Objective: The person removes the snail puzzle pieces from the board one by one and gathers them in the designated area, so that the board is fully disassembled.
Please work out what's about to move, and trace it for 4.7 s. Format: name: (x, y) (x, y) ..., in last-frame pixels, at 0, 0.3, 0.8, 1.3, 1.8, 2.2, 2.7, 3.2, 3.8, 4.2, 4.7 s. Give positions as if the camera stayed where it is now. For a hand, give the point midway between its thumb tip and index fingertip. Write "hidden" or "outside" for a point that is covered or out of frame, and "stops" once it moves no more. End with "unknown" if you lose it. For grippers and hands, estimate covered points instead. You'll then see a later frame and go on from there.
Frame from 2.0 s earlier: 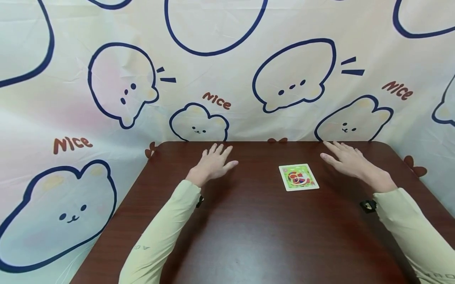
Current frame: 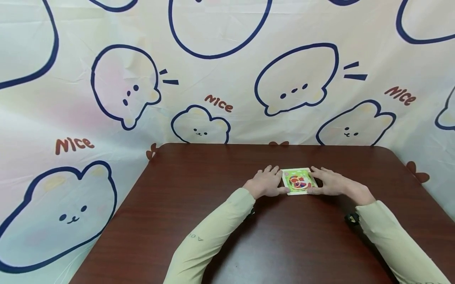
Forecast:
white square snail puzzle board: (299, 181) (298, 181) (295, 181) (293, 184) (287, 187) (281, 191) (277, 194) stops
left hand: (281, 181) (282, 185) (278, 188) (277, 188) (271, 190) (266, 194) (260, 198) (259, 199) (260, 196) (259, 195) (260, 190)
right hand: (302, 182) (303, 183) (300, 185) (296, 185) (289, 190) (284, 193) (280, 196) stops

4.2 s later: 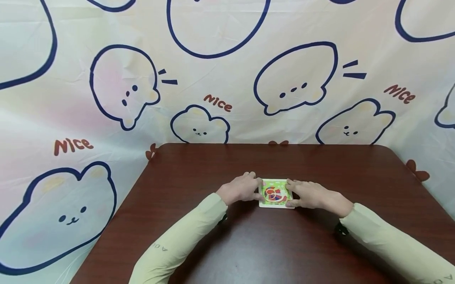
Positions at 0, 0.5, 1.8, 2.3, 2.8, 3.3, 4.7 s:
left hand: (259, 194) (260, 189) (260, 188) (260, 188) (260, 189) (260, 190) (262, 185)

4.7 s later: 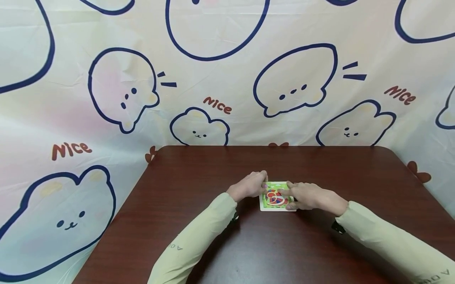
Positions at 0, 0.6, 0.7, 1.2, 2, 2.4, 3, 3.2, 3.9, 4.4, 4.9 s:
pale green corner puzzle piece: (264, 185) (263, 179) (258, 178) (239, 178) (218, 181) (214, 184) stops
left hand: (263, 187) (258, 179) (254, 177) (235, 177) (213, 180) (210, 181) (210, 181) (213, 179) (237, 175) (255, 180) (265, 185)

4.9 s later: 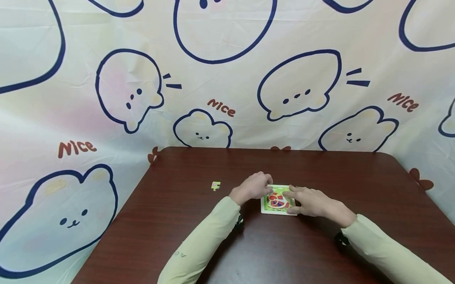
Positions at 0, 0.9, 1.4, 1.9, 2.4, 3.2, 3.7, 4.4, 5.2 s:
green edge puzzle piece with tabs: hidden hidden hidden hidden hidden hidden (277, 188) (276, 187) (259, 182)
left hand: (267, 188) (271, 193) (270, 194) (270, 194) (270, 192) (271, 190) (272, 191) (269, 188) (251, 180)

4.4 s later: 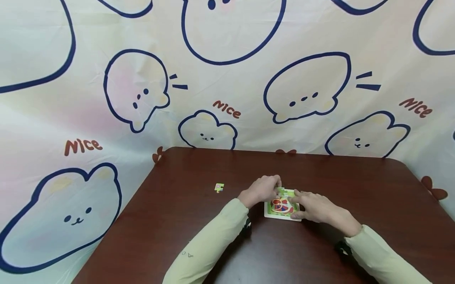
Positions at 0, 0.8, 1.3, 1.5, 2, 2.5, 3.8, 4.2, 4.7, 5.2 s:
green edge puzzle piece with tabs: (281, 191) (264, 185) (254, 184) (248, 185) (242, 185) (238, 186) (235, 188) stops
left hand: (274, 191) (256, 183) (246, 182) (242, 182) (236, 183) (233, 184) (229, 185) (232, 185) (245, 186) (258, 189)

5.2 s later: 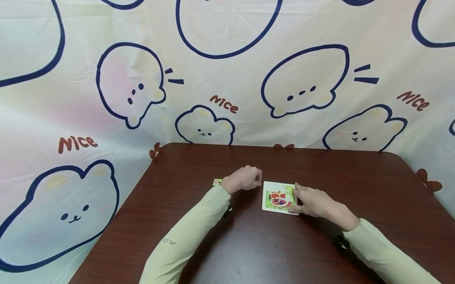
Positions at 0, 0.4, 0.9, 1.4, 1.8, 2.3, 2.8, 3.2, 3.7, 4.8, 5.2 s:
left hand: (256, 184) (268, 188) (278, 189) (280, 191) (282, 194) (283, 192) (282, 194) (283, 194) (283, 192) (285, 188) (285, 187)

